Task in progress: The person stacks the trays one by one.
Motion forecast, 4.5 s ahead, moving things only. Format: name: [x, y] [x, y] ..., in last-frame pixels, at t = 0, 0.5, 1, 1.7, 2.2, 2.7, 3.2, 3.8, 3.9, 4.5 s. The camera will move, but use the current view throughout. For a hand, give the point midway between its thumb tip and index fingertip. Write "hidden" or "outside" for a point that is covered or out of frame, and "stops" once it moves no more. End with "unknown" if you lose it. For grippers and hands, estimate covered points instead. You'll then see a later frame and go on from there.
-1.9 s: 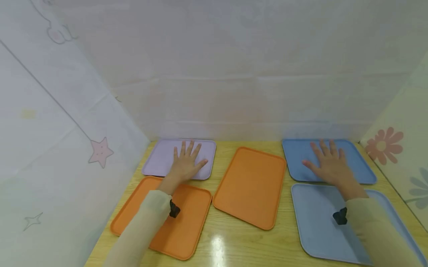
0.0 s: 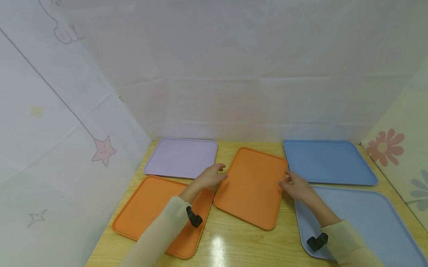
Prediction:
left hand: [221, 170] [224, 169] [221, 174] [219, 179] [218, 179] [211, 175] [181, 178] [147, 184] [142, 183] [130, 187]

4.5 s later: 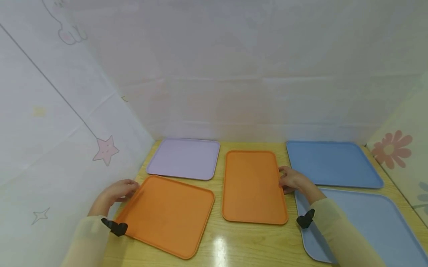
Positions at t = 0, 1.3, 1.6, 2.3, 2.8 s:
orange tray: [167, 215] [167, 210] [167, 205] [183, 196] [206, 197]
left hand: [132, 186] [131, 183] [131, 176] [149, 161] [176, 157]
right hand: [273, 177] [275, 173] [273, 173] [250, 183] [243, 178]

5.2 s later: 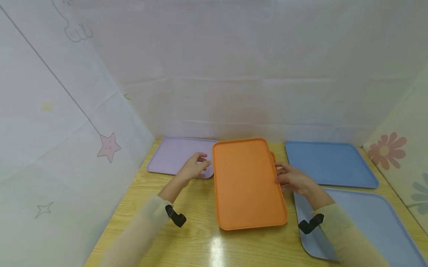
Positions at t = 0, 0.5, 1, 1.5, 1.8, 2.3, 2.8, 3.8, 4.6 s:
left hand: [204, 159] [214, 168] [218, 169] [219, 167] [220, 167] [221, 168] [222, 168] [222, 169] [220, 175]
right hand: [268, 172] [274, 172] [275, 172] [276, 172] [276, 172] [275, 173] [274, 174] [274, 177] [287, 176]

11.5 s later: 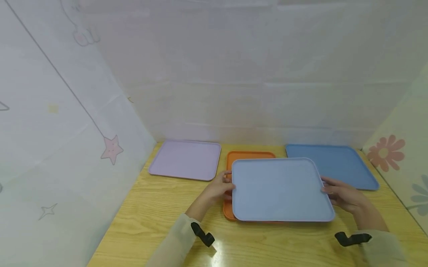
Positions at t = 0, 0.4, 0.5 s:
light blue tray: [280, 189] [272, 186] [270, 186]
left hand: [229, 179] [222, 176] [220, 175]

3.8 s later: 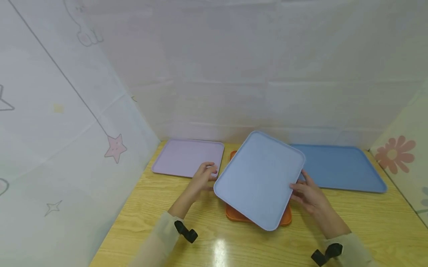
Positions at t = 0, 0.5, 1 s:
light blue tray: [261, 179] [259, 189] [258, 190]
left hand: [211, 165] [219, 168] [222, 172]

